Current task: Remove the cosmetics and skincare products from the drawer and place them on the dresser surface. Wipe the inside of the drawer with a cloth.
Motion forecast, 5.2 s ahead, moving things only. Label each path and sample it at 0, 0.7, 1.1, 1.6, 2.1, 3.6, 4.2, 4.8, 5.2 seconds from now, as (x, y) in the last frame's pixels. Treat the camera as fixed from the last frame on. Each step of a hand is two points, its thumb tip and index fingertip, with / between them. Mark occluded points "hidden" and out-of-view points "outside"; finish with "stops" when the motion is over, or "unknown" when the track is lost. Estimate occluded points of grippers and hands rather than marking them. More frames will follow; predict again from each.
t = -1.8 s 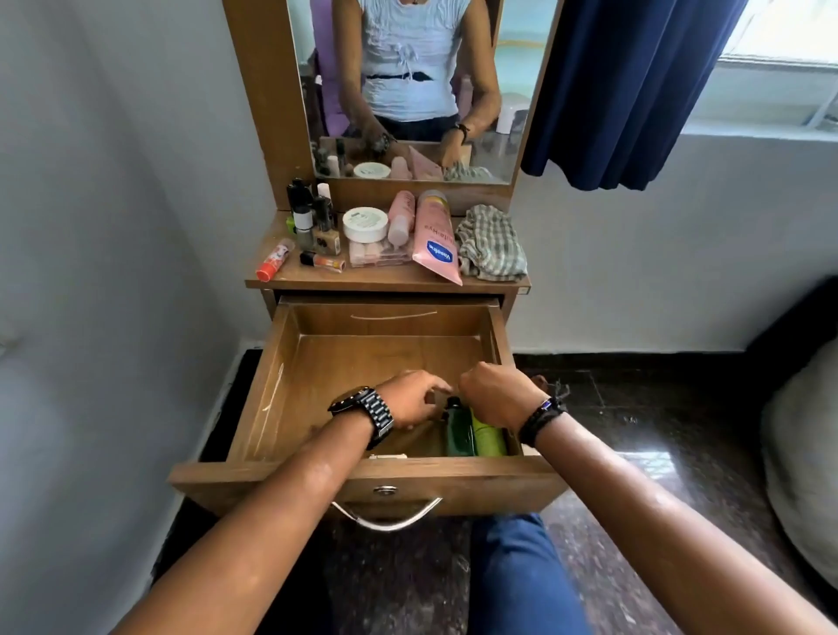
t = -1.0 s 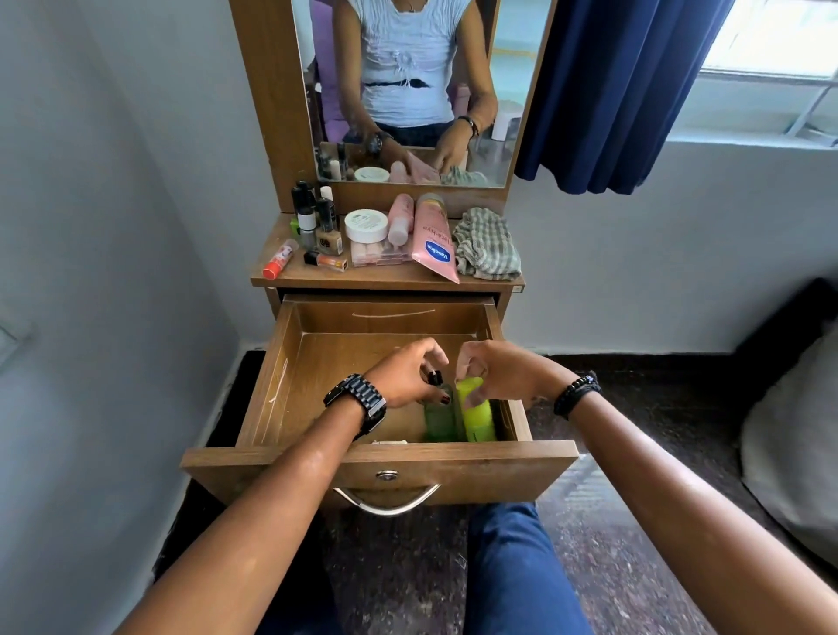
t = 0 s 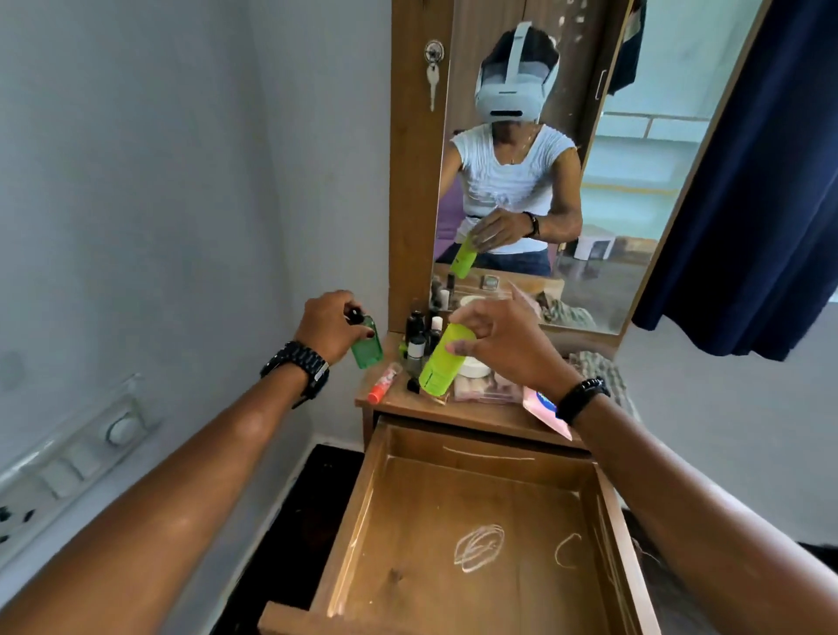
dark green bottle with black cap: (364, 339) (385, 357) stops
lime green cylindrical bottle: (445, 360) (484, 380) (484, 386) (505, 388) stops
grey and white checked cloth: (602, 377) (602, 377) (602, 377) (602, 377) (602, 377) (656, 442) (552, 523) (505, 528) (461, 526)
left hand: (371, 331)/(362, 315) (401, 329)/(382, 323) (401, 337)/(376, 321) (492, 417)/(488, 388) (495, 414)/(486, 380) (536, 478)/(539, 462) (560, 477)/(531, 468) (433, 508)/(422, 449) (351, 520)/(354, 481)
right hand: (447, 350)/(450, 330) (474, 363)/(485, 347) (464, 370)/(480, 354) (500, 382)/(501, 356) (491, 378)/(496, 348) (673, 451)/(666, 432) (565, 521)/(542, 491) (501, 496)/(489, 507) (442, 492)/(437, 486)

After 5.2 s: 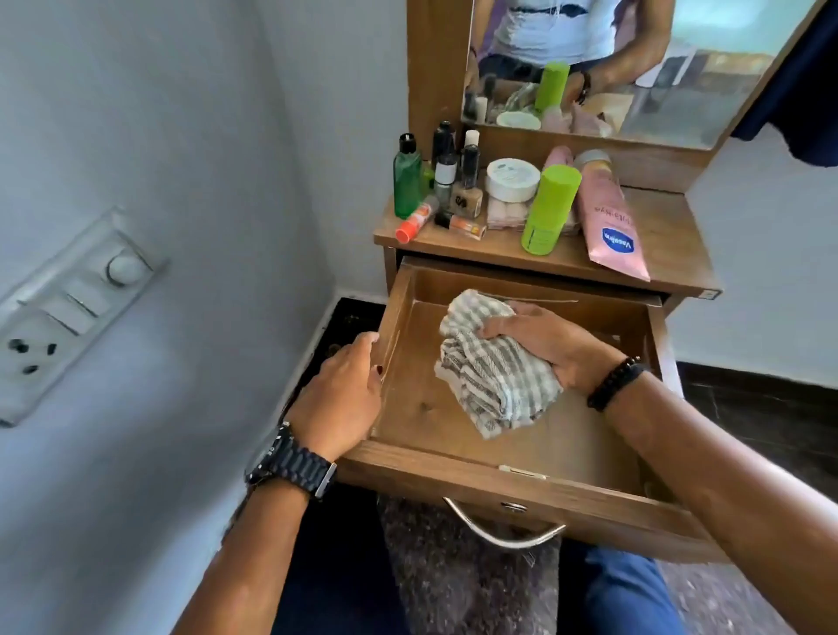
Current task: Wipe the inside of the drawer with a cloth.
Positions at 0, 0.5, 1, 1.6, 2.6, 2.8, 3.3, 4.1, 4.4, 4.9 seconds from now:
grey and white checked cloth: (492, 365) (438, 335) (433, 395) (426, 427) (423, 394) (420, 340) (421, 431) (430, 350) (429, 417) (424, 312)
left hand: (378, 357)/(378, 321) (360, 371)/(374, 324) (360, 371)/(378, 327) (357, 372)/(372, 323) (359, 366)/(371, 322) (360, 367)/(372, 322) (362, 366)/(370, 321) (365, 371)/(372, 320) (364, 367)/(374, 330) (382, 372)/(382, 350)
right hand: (474, 332)/(469, 328) (424, 299)/(429, 301) (401, 353)/(403, 357) (372, 415)/(372, 401) (404, 365)/(403, 373) (421, 306)/(413, 308) (387, 408)/(394, 407) (420, 314)/(416, 320) (406, 384)/(413, 399) (423, 269)/(433, 269)

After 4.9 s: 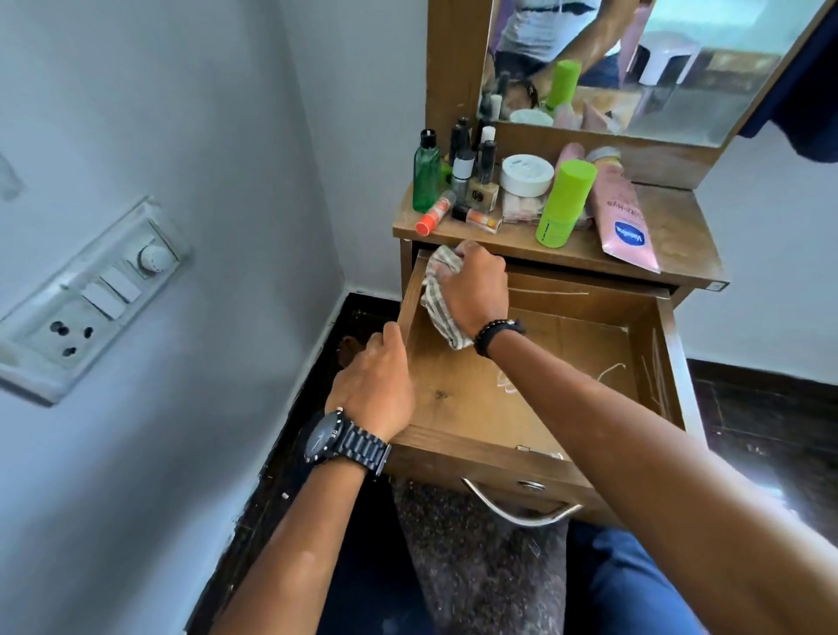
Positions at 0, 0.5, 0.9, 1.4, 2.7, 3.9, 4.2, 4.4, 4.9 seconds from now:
grey and white checked cloth: (443, 299) (489, 276) (576, 293) (505, 285) (572, 311) (601, 327) (651, 338) (482, 300) (627, 287)
left hand: (402, 356)/(401, 336) (399, 347)/(398, 325) (400, 352)/(398, 329) (401, 351)/(401, 323) (402, 343)/(393, 305) (424, 350)/(423, 318) (477, 367)/(483, 347) (481, 384)/(486, 367) (517, 397)/(501, 406)
right hand: (440, 259)/(449, 258) (505, 300)/(496, 279) (582, 289)/(575, 277) (451, 296)/(442, 279) (517, 318)/(519, 323) (537, 322)/(528, 306) (580, 319)/(576, 307) (492, 313)/(484, 297) (555, 318)/(554, 307)

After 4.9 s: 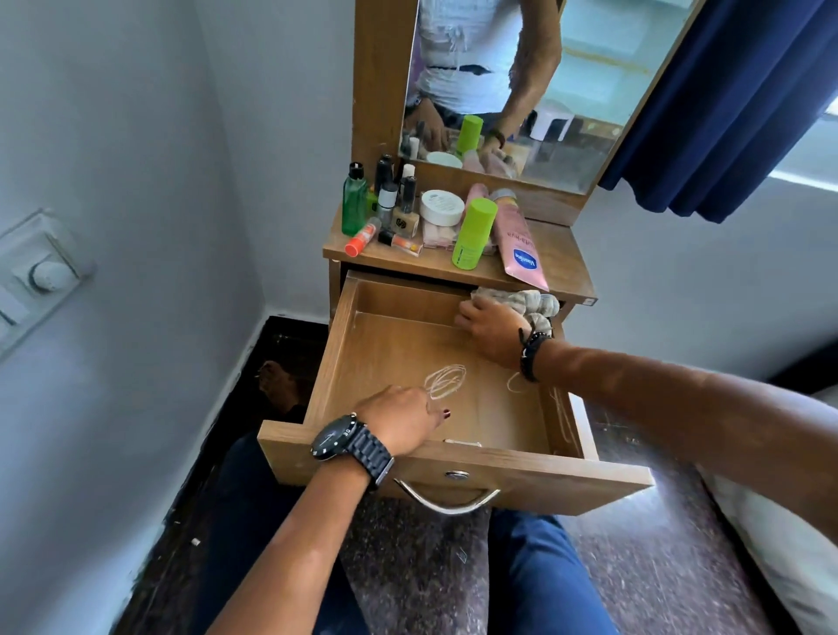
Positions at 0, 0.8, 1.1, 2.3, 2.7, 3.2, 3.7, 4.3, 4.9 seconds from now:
grey and white checked cloth: (526, 305) (553, 320) (468, 325) (554, 316) (558, 428) (541, 373) (576, 318) (583, 412) (529, 323)
right hand: (472, 332)/(470, 323) (513, 342)/(515, 343) (433, 339)/(443, 353) (565, 336)/(547, 328) (585, 438)/(560, 449) (560, 388)/(551, 391) (533, 362)/(551, 364) (538, 442)/(550, 444) (523, 350)/(487, 328)

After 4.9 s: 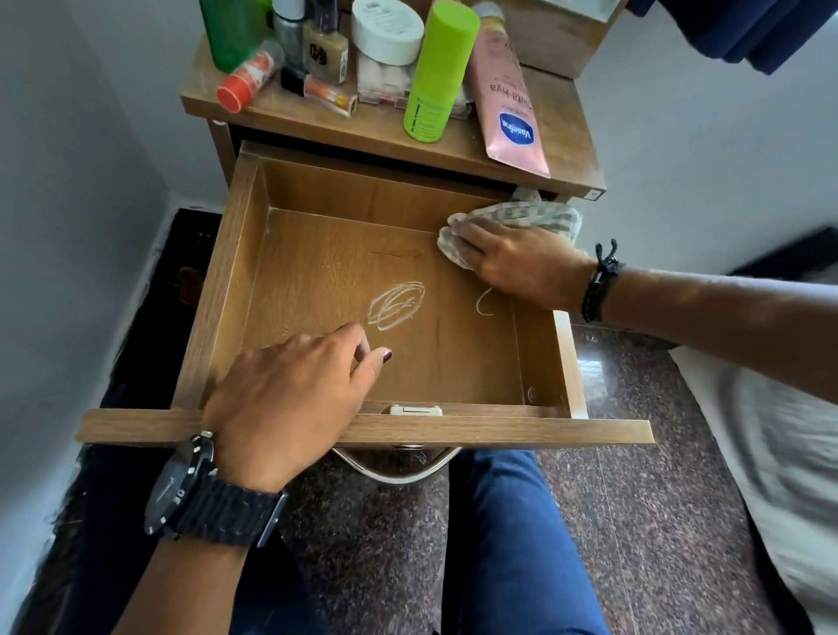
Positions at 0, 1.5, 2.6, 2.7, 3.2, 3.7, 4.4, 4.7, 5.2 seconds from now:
grey and white checked cloth: (511, 223) (561, 383) (445, 391) (388, 394) (537, 388) (360, 394) (390, 400) (290, 388) (357, 318)
left hand: (394, 336)/(373, 350) (381, 335)/(366, 350) (280, 318)/(302, 284) (280, 319)/(303, 286) (278, 326)/(303, 300) (254, 308)/(275, 275) (216, 285)/(248, 258) (215, 281)/(247, 255) (198, 276)/(235, 250)
right hand: (500, 260)/(454, 230) (513, 370)/(521, 377) (397, 372)/(351, 378) (348, 370)/(297, 370) (486, 386)/(453, 395) (282, 367)/(245, 367) (321, 379)/(284, 371) (294, 382)/(235, 374) (326, 304)/(292, 299)

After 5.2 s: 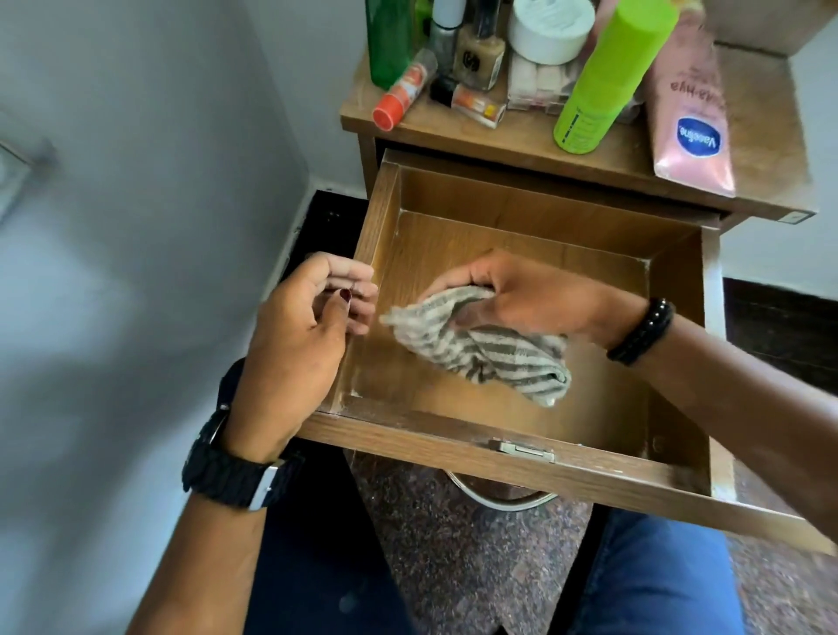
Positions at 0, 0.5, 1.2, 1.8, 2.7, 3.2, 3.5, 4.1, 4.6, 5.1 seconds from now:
grey and white checked cloth: (479, 343) (422, 234) (392, 333) (409, 235) (414, 235) (406, 356) (441, 247) (469, 314) (527, 415) (507, 280)
left hand: (343, 290)/(377, 270) (342, 291)/(378, 269) (352, 295)/(382, 273) (346, 292)/(363, 263) (357, 300)/(378, 276) (370, 309)/(386, 286) (375, 313)/(391, 293) (396, 326)/(409, 307) (410, 328)/(413, 314) (414, 329)/(416, 315)
right hand: (450, 324)/(420, 318) (417, 263)/(410, 229) (387, 323)/(376, 319) (405, 229)/(400, 225) (412, 228)/(406, 224) (397, 349)/(387, 335) (443, 231)/(437, 223) (454, 282)/(451, 281) (458, 407)/(455, 398) (501, 247)/(497, 237)

